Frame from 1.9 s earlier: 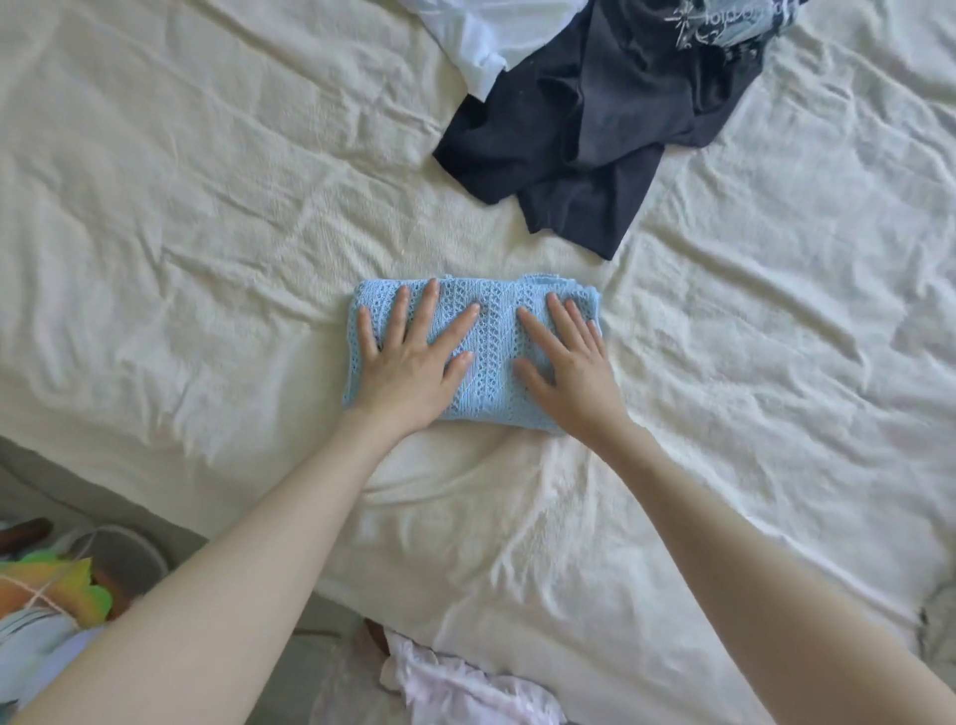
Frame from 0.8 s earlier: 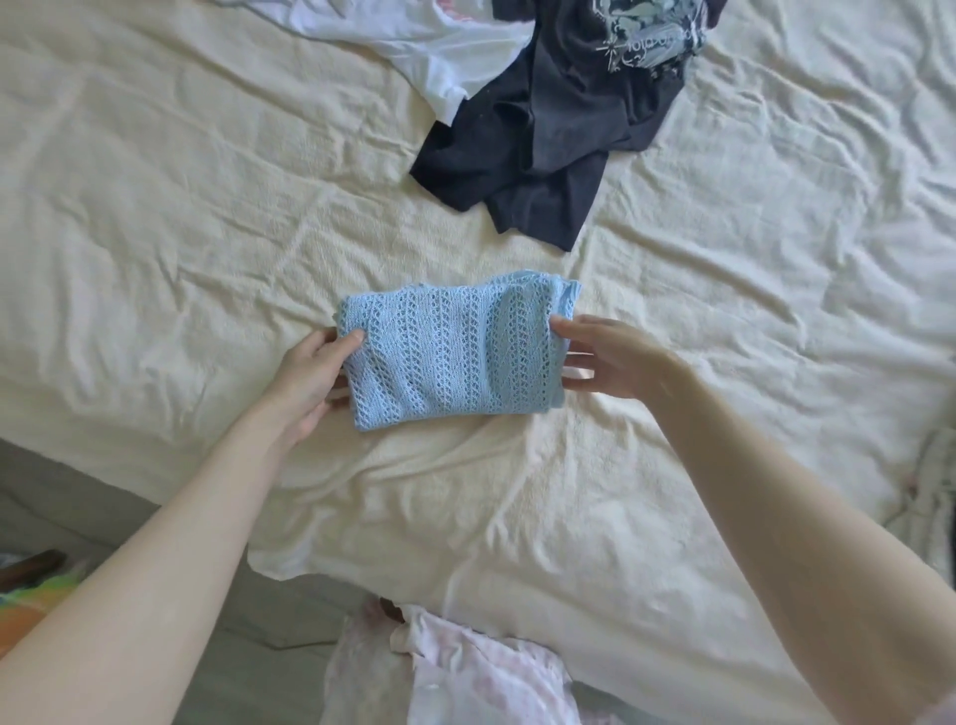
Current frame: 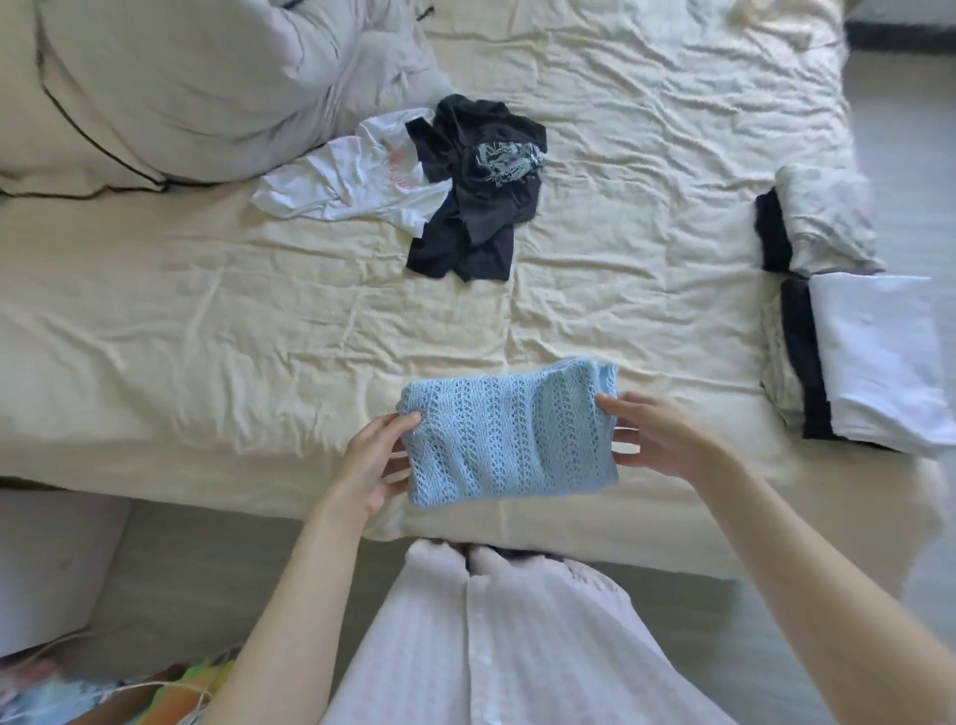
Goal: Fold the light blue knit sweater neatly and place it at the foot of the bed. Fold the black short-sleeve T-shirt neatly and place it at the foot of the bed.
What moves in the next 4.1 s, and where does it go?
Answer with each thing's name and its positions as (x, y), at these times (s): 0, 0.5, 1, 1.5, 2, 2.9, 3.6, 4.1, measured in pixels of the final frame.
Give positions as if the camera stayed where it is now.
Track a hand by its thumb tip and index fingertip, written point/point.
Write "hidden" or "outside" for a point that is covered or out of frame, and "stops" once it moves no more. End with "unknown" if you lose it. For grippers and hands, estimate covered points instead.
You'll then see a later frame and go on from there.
light blue knit sweater: (509, 433) (697, 440) (927, 358) (891, 363) (887, 358) (887, 358) (887, 358) hidden
left hand: (422, 416)/(419, 419) (623, 396)/(619, 399) (942, 258)/(937, 264) (940, 290)/(921, 276) (922, 384)/(930, 340) (770, 368)/(741, 311) (407, 371)/(383, 322) (418, 306)/(407, 272)
right hand: (592, 400)/(600, 410) (819, 438)/(812, 450) outside (943, 420)/(942, 412) (934, 418)/(936, 391) (817, 333)/(810, 277) (500, 314)/(495, 262) (486, 222)/(484, 195)

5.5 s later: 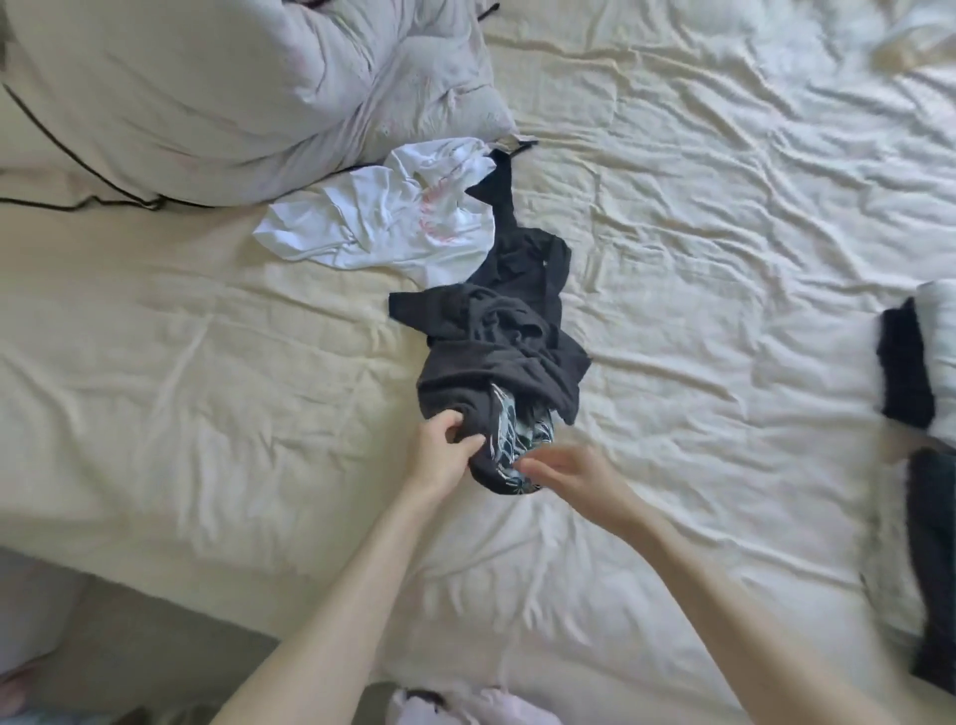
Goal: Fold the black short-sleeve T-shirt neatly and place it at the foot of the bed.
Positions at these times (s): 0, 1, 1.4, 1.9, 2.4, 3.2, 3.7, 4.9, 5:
black butterfly-print T-shirt: (497, 381) (253, 398) (61, 430) (167, 419) (149, 378) (313, 409) (250, 346) (21, 357) outside
left hand: (479, 440)/(479, 431) outside unknown
right hand: (519, 461)/(513, 469) outside unknown

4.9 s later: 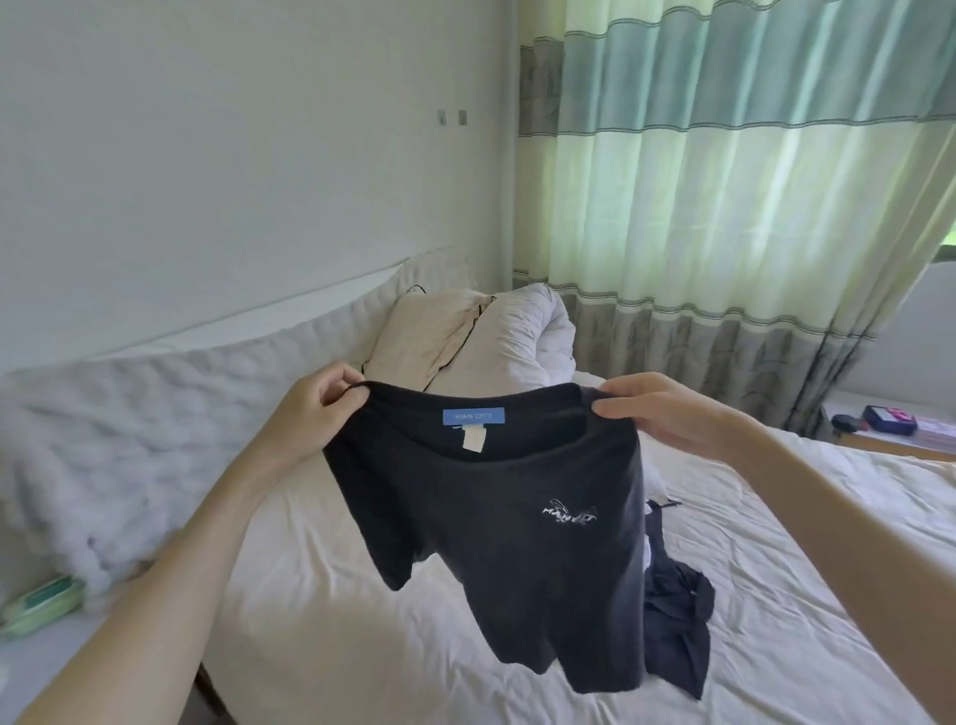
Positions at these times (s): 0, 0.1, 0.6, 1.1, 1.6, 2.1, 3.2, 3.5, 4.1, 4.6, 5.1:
black butterfly-print T-shirt: (515, 523) (497, 530) (438, 640) outside outside (513, 669) (478, 638) (485, 645) (476, 627) (481, 630) (470, 610)
left hand: (366, 387)/(369, 399) (368, 388)/(368, 399) (334, 469)/(349, 458) outside (441, 642)/(421, 652) (421, 508)/(409, 515) (385, 544)/(377, 532) (372, 563)/(371, 570) (384, 544)/(388, 543) (375, 554)/(367, 559) (402, 566)/(405, 565)
right hand: (590, 414)/(583, 422) (587, 419)/(579, 422) (582, 431)/(616, 441) (729, 682)/(756, 694) (802, 601)/(821, 603) (558, 495)/(576, 504) (464, 591)/(469, 568) stops

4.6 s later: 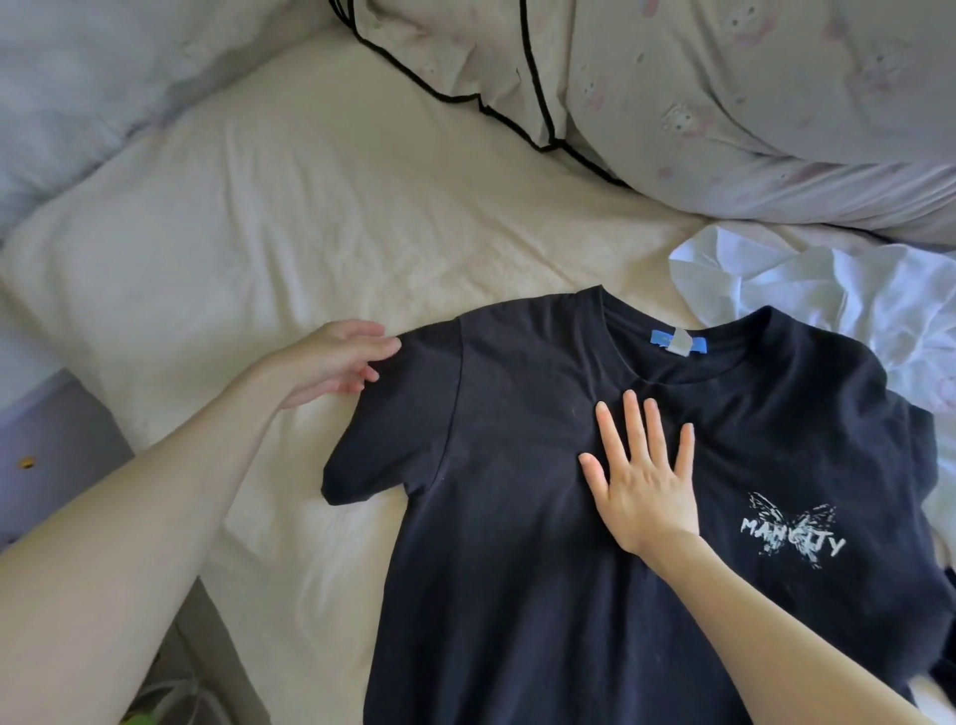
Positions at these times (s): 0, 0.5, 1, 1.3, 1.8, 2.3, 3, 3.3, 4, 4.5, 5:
black butterfly-print T-shirt: (627, 568) (630, 585) (629, 598) (651, 620) (621, 607) (613, 612) (621, 617) (620, 614) (635, 635) (662, 640) (690, 658)
left hand: (402, 342)/(392, 335) (460, 405)/(466, 399) (398, 429)/(399, 437) (516, 469)/(508, 469) (453, 489)/(437, 456) (426, 501)/(424, 455) (471, 549)/(512, 517) (510, 587)/(519, 549) (687, 564)/(680, 489) (691, 567)/(677, 492) (694, 567)/(678, 493)
right hand: (591, 457)/(611, 402) (588, 456)/(610, 401) (588, 456)/(607, 399) (666, 414)/(630, 424) (518, 315)/(526, 338) (540, 363)/(548, 383) (594, 462)/(593, 406) (617, 423)/(632, 405) outside outside outside

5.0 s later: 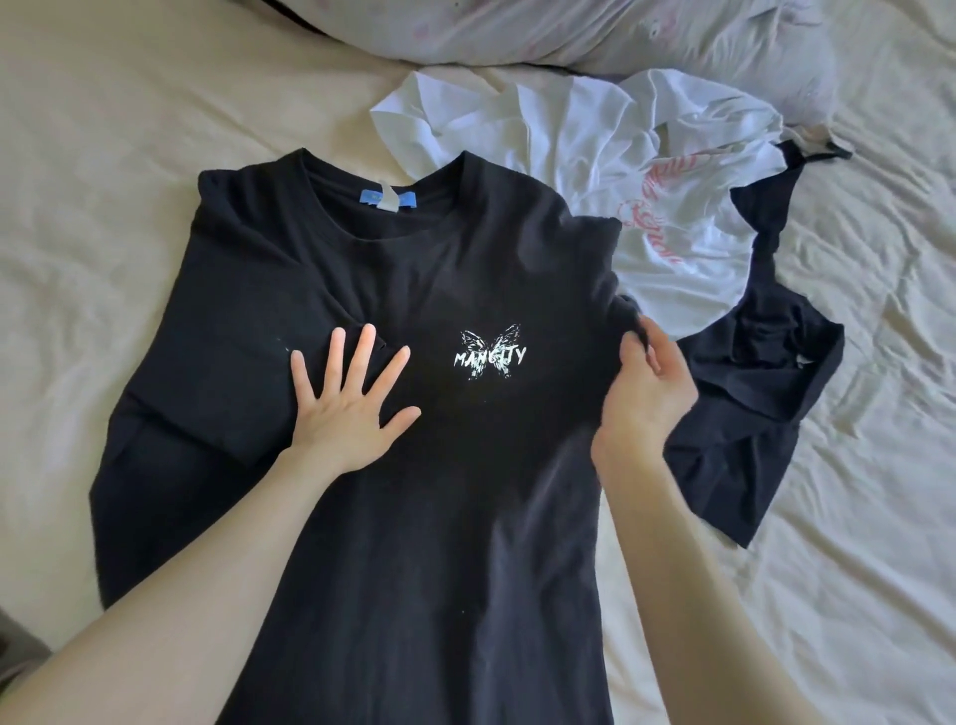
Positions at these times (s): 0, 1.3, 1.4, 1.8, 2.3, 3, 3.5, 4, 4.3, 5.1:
black butterfly-print T-shirt: (388, 471) (372, 475) (373, 470) (384, 447) (389, 440) (373, 463) (373, 463) (372, 486) (375, 511) (379, 485)
left hand: (415, 402)/(397, 342) (366, 298)/(386, 279) (431, 269)/(427, 244) (544, 219)/(538, 208) (560, 210)/(553, 203) (423, 350)/(436, 305) (256, 692)/(277, 633) (182, 710)/(174, 637) outside (163, 682)/(176, 669)
right hand: (627, 336)/(630, 315) (556, 409)/(552, 422) (556, 390)/(547, 398) (599, 381)/(580, 369) (564, 375)/(570, 359) (515, 467)/(519, 441) (506, 650)/(514, 595) outside outside outside/(431, 716)

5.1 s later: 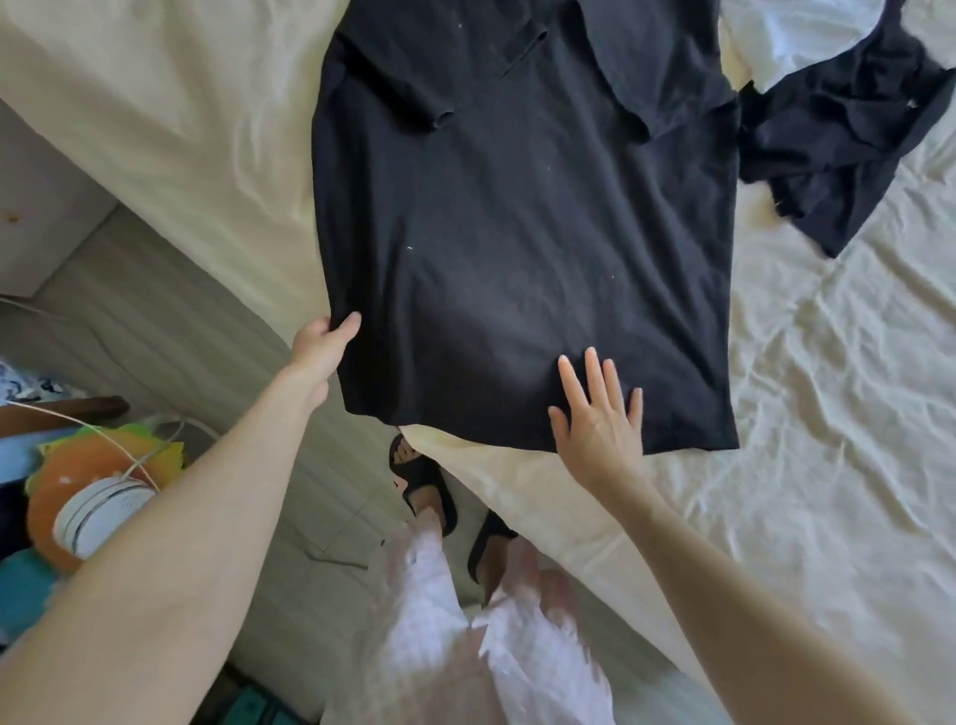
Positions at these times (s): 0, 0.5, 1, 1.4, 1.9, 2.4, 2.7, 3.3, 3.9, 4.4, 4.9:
black butterfly-print T-shirt: (523, 187) (525, 175) (526, 176) (551, 177) (576, 318) (604, 188) (572, 125) (545, 142) (540, 146) (552, 150) (546, 157)
left hand: (354, 311)/(355, 317) (369, 381)/(356, 384) (306, 406)/(305, 401) (248, 428)/(236, 414) (263, 578)/(252, 550) (228, 189)/(229, 185) outside (344, 98)/(327, 97) (307, 220)/(305, 238) (323, 114)/(327, 111) outside
right hand: (556, 404)/(567, 356) (617, 402)/(621, 379) (691, 419)/(697, 430) (778, 431)/(779, 446) (865, 546)/(856, 550) outside (894, 49)/(886, 50) (770, 167)/(757, 178) (751, 241)/(744, 275) (787, 157)/(784, 179) (784, 45)/(779, 52)

